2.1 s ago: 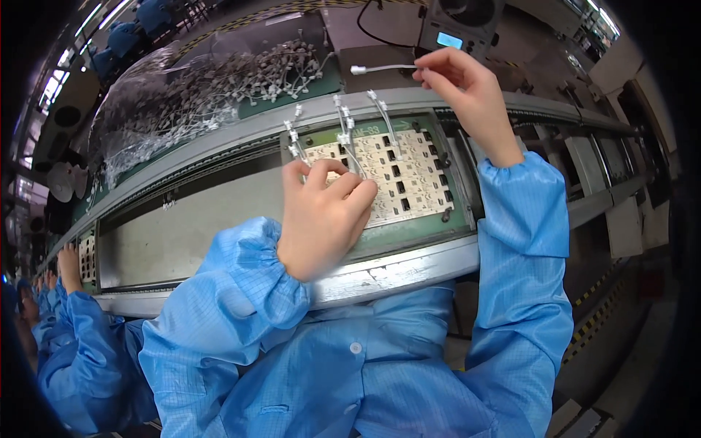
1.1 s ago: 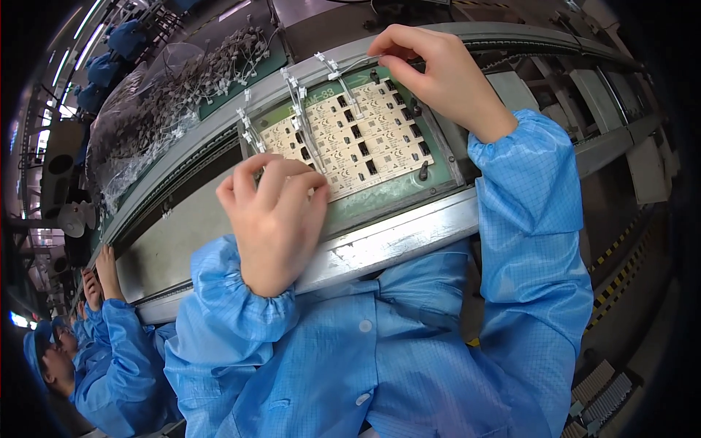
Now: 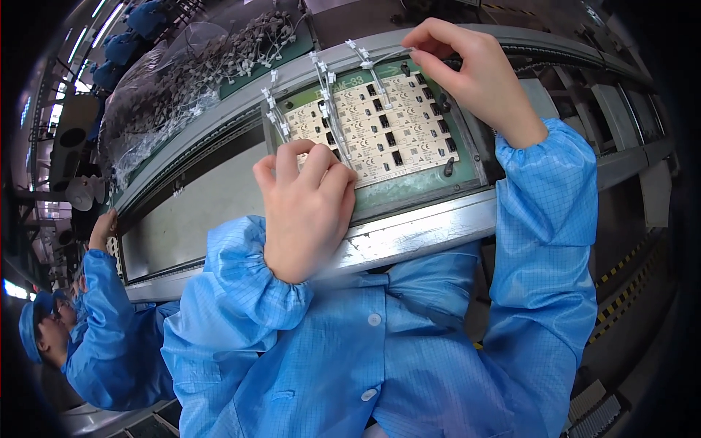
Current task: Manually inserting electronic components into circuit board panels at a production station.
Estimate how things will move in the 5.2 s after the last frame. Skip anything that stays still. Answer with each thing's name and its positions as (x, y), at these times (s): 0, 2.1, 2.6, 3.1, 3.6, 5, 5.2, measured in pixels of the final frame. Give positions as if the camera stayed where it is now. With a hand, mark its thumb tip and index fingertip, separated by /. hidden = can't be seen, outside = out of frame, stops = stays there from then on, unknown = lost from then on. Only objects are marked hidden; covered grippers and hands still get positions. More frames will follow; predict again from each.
short wire with white connector: hidden hidden outside outside (440, 7) (397, 134) (399, 138)
left hand: (343, 190)/(347, 179) (415, 176)/(409, 167) (391, 130)/(389, 127) (411, 145)/(410, 145) (408, 144)/(406, 141) (261, 156)/(265, 148) (274, 168)/(278, 156)
right hand: (415, 57)/(408, 45) (289, 54)/(290, 43) outside outside outside (424, 175)/(421, 169) (427, 181)/(427, 177)

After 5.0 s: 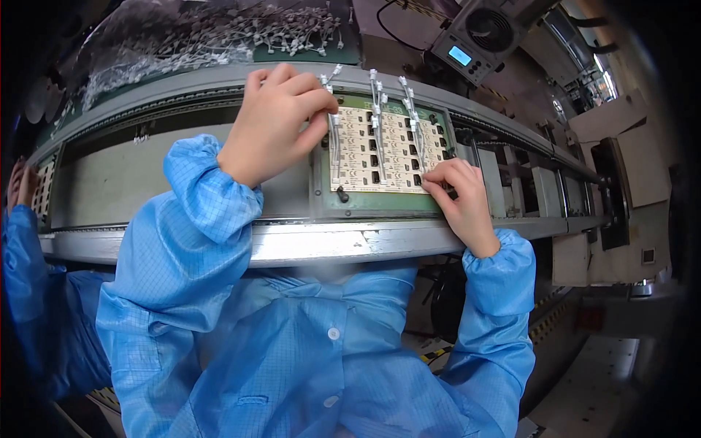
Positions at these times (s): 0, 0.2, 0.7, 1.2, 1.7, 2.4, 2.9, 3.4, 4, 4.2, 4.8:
left hand: (319, 115)/(326, 109) (329, 131)/(337, 122) (328, 136)/(334, 129) (330, 143)/(339, 135) (332, 140)/(344, 132) (430, 124)/(413, 94) (427, 115)/(427, 94) (425, 112)/(422, 102) (427, 110)/(433, 98) (431, 111)/(437, 103) (410, 72)/(403, 67)
right hand: (430, 184)/(430, 179) (429, 189)/(431, 187) (427, 187)/(430, 186) (426, 185)/(430, 184) (434, 191)/(429, 184) (433, 90)/(417, 83) (448, 96)/(441, 92) (445, 88)/(442, 79) (452, 107)/(454, 105) (457, 110)/(458, 108) (463, 115)/(445, 112)

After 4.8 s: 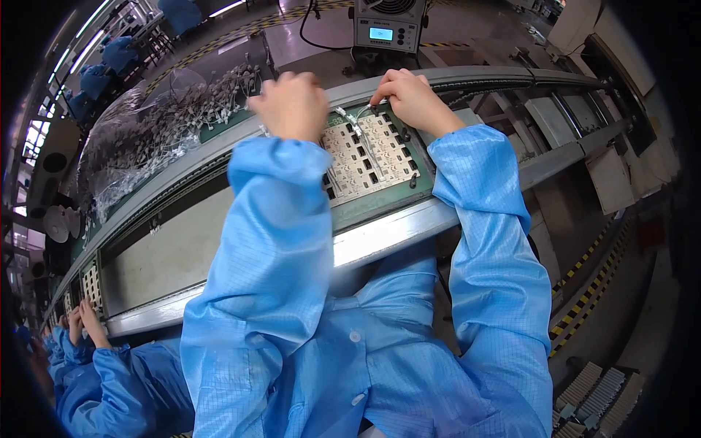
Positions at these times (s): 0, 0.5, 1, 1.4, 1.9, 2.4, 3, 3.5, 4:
left hand: (316, 93)/(310, 91) (317, 109)/(313, 103) (309, 105)/(302, 102) (332, 104)/(328, 99) (346, 115)/(345, 107) (319, 114)/(333, 103) (268, 128)/(259, 124) (282, 130)/(289, 125) (284, 137)/(288, 133)
right hand: (392, 100)/(375, 106) (390, 96)/(374, 100) (386, 93)/(370, 97) (348, 117)/(352, 110) (362, 105)/(365, 106) (352, 109)/(350, 103) (342, 101)/(342, 98) (314, 127)/(317, 120) (315, 131)/(318, 124)

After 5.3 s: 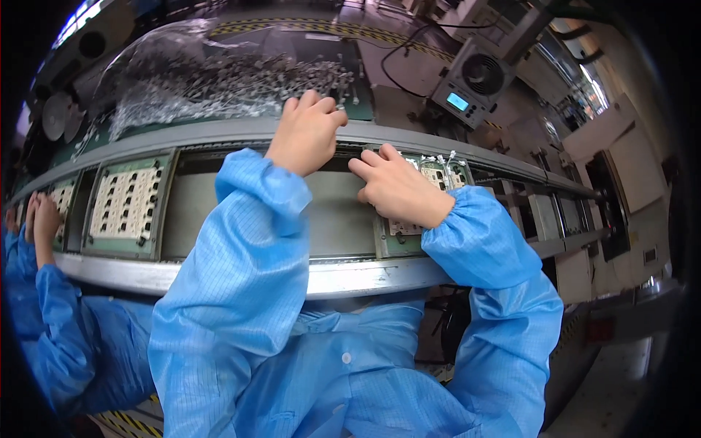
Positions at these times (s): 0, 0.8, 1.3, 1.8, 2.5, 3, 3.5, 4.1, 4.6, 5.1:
green carrier with circuit board panel: (422, 203) (547, 192) (588, 222) (577, 200) stops
green carrier with circuit board panel: (127, 204) (127, 204) (163, 184) (139, 211) (355, 204) stops
short wire with white connector: hidden hidden hidden hidden hidden hidden (309, 118) (290, 116) (274, 114) (299, 128)
left hand: (328, 130)/(339, 126) (333, 120)/(347, 113) (218, 156)/(208, 134) (88, 189)/(83, 201) (294, 140)/(287, 110) (303, 63)/(298, 59) (296, 115)/(295, 112) (307, 114)/(309, 106) (263, 122)/(270, 110) (299, 160)/(300, 158)
right hand: (375, 199)/(371, 199) (545, 204)/(537, 199) (564, 225)/(561, 220) (503, 190)/(504, 186) (370, 110)/(365, 97) (363, 90)/(361, 81) (330, 91)/(325, 90) (341, 81)/(339, 80) (324, 91)/(322, 79) (329, 90)/(328, 87)

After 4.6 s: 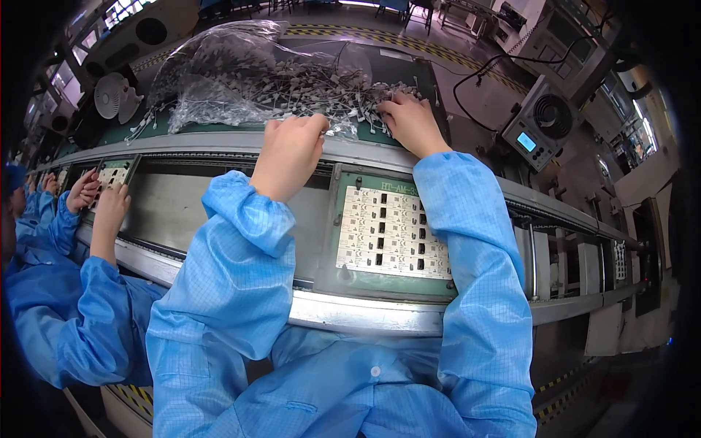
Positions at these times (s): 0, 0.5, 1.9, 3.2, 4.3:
short wire with white connector: (332, 134) (355, 151) hidden (360, 158) (360, 158)
short wire with white connector: hidden (390, 110) (422, 156) (422, 154) (396, 173)
short wire with white connector: hidden hidden hidden (375, 100) (353, 171)
left hand: (319, 141)/(327, 131) (351, 182)/(352, 181) (384, 140)/(396, 133) (365, 95)/(360, 96) (342, 154)/(341, 148)
right hand: (386, 115)/(384, 103) (391, 114)/(391, 111) (434, 177)/(435, 172) (425, 182)/(426, 177) (413, 209)/(405, 203)

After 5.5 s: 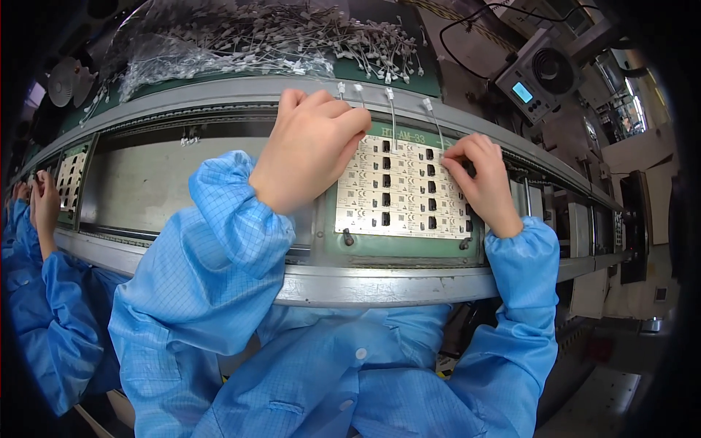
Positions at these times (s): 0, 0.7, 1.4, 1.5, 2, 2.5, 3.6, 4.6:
short wire with white connector: (363, 105) (350, 81) (377, 102) (380, 105) (392, 110) (403, 114) (380, 126) (380, 126)
short wire with white connector: hidden hidden (410, 64) (416, 58) (472, 54) (480, 74) (405, 132) (411, 140)
left hand: (355, 133)/(359, 130) (341, 118)/(349, 113) (344, 149)/(343, 148) (345, 150)/(345, 149) (344, 147)/(345, 150) (353, 152)/(351, 152) (373, 70)/(373, 63) (364, 168)/(368, 160)
right hand: (451, 160)/(454, 157) (446, 172)/(446, 169) (416, 67)/(417, 62) (428, 56)/(429, 51) (486, 67)/(484, 63) (495, 95)/(492, 85) (411, 168)/(414, 165) (428, 191)/(419, 182)

